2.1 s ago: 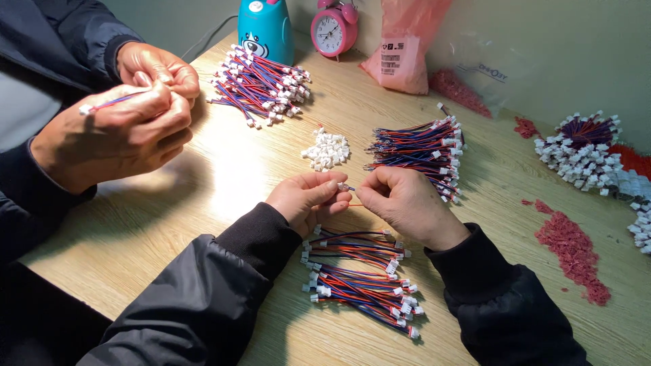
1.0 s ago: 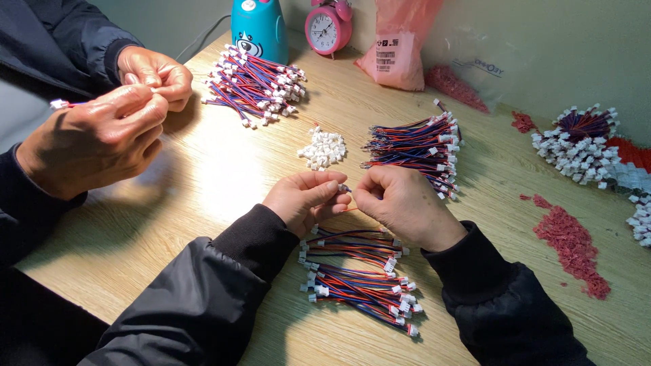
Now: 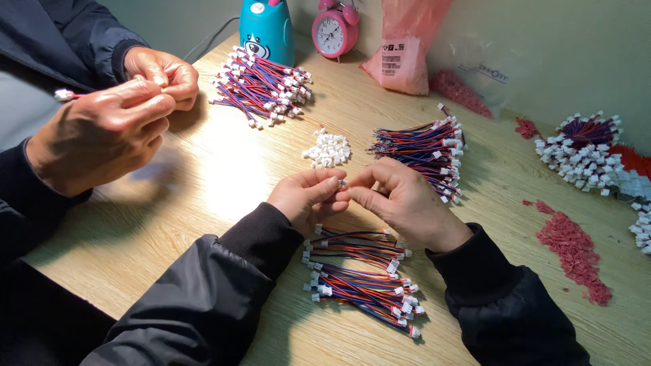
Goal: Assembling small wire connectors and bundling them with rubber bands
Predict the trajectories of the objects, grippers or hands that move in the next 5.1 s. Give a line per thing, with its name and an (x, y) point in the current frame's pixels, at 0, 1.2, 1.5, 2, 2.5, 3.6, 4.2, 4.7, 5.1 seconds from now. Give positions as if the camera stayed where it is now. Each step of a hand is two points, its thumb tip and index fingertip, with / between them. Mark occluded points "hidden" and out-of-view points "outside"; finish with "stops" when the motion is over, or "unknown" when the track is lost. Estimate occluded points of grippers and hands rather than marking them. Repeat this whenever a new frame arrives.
small pile of red and blue wires with white connectors: (362, 283) (362, 283) (362, 283) (362, 283) (362, 283) (362, 283) (362, 283) (372, 275) (303, 282)
left hand: (337, 181)/(342, 176) (342, 186)/(346, 180) (340, 183)/(344, 178) (338, 182)/(343, 176) (336, 180)/(341, 177) (343, 185)/(346, 179) (322, 219)/(323, 205) (349, 274)/(359, 257) (276, 266)/(292, 263)
right hand: (349, 189)/(348, 186) (359, 193)/(368, 199) (354, 190)/(360, 195) (355, 186)/(358, 190) (355, 189)/(360, 193) (353, 190)/(356, 193) (455, 205)/(455, 197) (441, 202)/(448, 199) (455, 206)/(464, 195)

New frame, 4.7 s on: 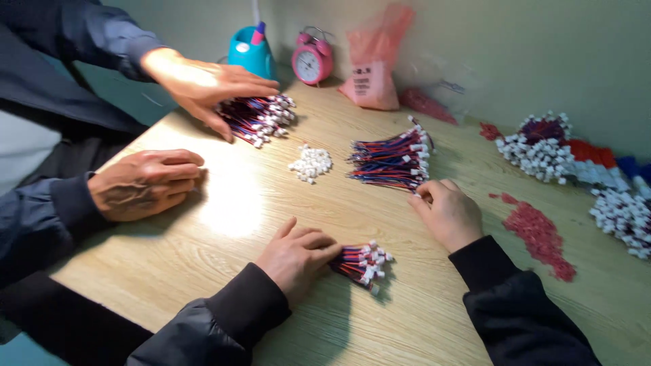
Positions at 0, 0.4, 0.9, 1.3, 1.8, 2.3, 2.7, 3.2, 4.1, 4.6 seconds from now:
small pile of red and blue wires with white connectors: (351, 262) (291, 273) (198, 223) (174, 205) (158, 183) (169, 179) (172, 180) (174, 184) (181, 205) (181, 205)
large pile of red and blue wires with white connectors: (254, 116) (254, 116) (254, 116) (254, 116) (254, 116) (281, 99) (286, 98) (287, 103) (330, 57) (424, 242)
left hand: (334, 267)/(342, 251) (266, 263)/(281, 260) (185, 212)/(196, 207) (169, 195)/(179, 197) (161, 197)/(171, 193) (159, 194)/(175, 184) (158, 195)/(171, 185) (162, 192)/(169, 185) (150, 174)/(163, 170) (246, 247)/(266, 223)
right hand: (414, 199)/(420, 196) (426, 201)/(433, 191) (243, 165)/(252, 145) (246, 131)/(276, 109) (294, 124)/(309, 90) (292, 128)/(289, 63) (294, 127)/(281, 82) (291, 121)/(285, 101) (343, 95)/(341, 40) (422, 262)/(405, 203)

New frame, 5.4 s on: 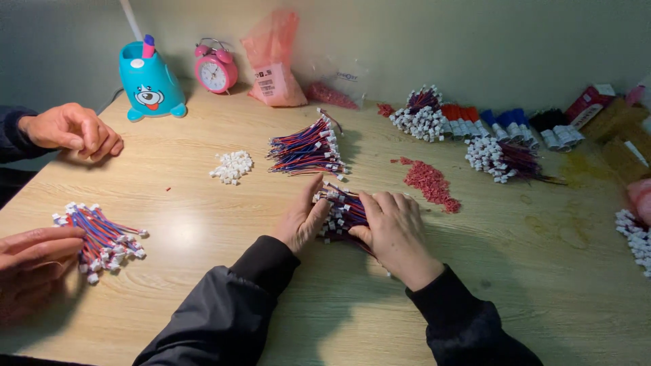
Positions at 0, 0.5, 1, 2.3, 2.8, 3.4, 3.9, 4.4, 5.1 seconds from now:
large pile of red and blue wires with white connectors: (351, 216) (356, 229) stops
aligned bunch of wires with white connectors: hidden (364, 188) (379, 207) (364, 240) (325, 251) (291, 271) (281, 223) (322, 203) (290, 194)
left hand: (328, 201)/(323, 171) (321, 197)/(317, 167) (384, 173)/(396, 137) (215, 207)/(291, 174) (341, 299)/(348, 260) (297, 243)/(302, 250) (289, 199)/(302, 202) (334, 182)/(345, 190) (305, 186)/(318, 194)
right hand: (349, 230)/(362, 194) (357, 202)/(373, 204) (378, 215)/(386, 206) (366, 252)/(366, 266) (319, 250)/(309, 232) (351, 245)/(371, 217) (375, 194)/(371, 191) (353, 209)/(346, 213) (369, 215)/(373, 219)

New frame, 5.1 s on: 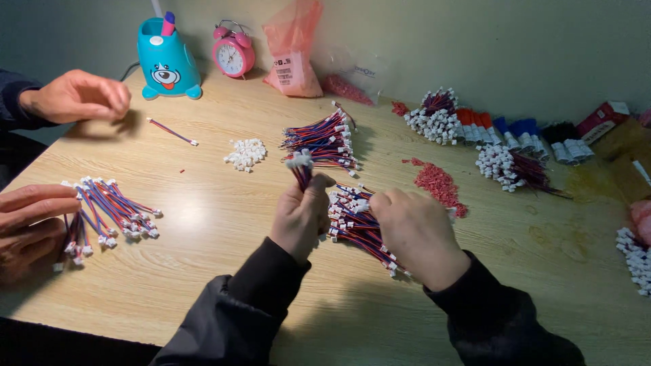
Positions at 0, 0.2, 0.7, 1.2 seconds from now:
aligned bunch of wires with white connectors: (305, 183) (305, 198) (330, 225) (291, 225)
left hand: (321, 176)/(333, 186) (321, 189)/(333, 196) (344, 232)/(350, 232) (289, 204)/(302, 210)
right hand: (381, 211)/(384, 214) (363, 208)/(366, 212) (338, 219)/(323, 200) (362, 214)/(373, 191)

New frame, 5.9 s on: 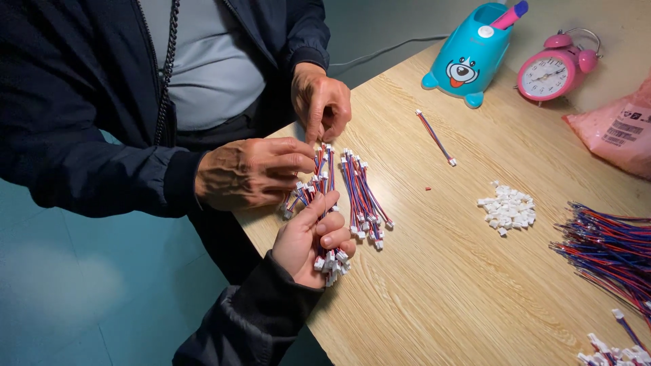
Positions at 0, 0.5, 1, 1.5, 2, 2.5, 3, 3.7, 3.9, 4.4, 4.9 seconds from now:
aligned bunch of wires with white connectors: (323, 229) (347, 235) (368, 268) outside outside outside outside outside outside outside outside
left hand: (324, 198)/(343, 193) (348, 200)/(369, 195) (381, 232)/(394, 225) outside/(529, 359) outside outside outside outside outside outside outside

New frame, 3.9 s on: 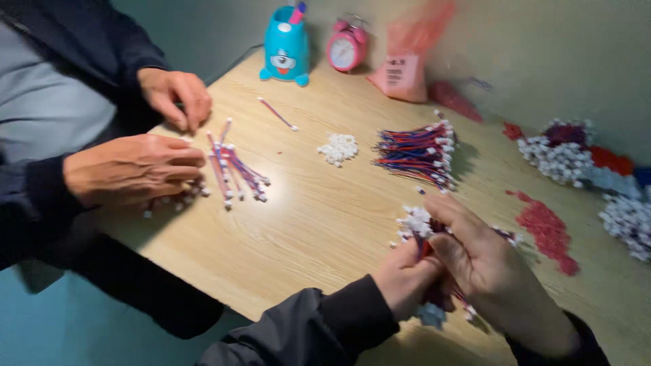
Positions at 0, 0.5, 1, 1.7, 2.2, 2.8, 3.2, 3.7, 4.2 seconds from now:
aligned bunch of wires with white connectors: (425, 254) (382, 234) (382, 233) (387, 237) (415, 205) (409, 212) (406, 215) (416, 226) (362, 200)
left hand: (445, 249)/(445, 260) (400, 216)/(404, 220) (399, 216)/(403, 220) (406, 220)/(407, 226) (436, 210)/(438, 220) (431, 208)/(434, 215) (427, 212)/(435, 215) (436, 217)/(440, 224) (376, 186)/(378, 190)
right hand: (452, 233)/(444, 195) (458, 258)/(478, 237) (458, 250)/(467, 241) (490, 229)/(485, 242) (477, 245)/(473, 245) (456, 244)/(454, 239) (482, 209)/(462, 216) (431, 216)/(424, 196) (461, 284)/(470, 276)

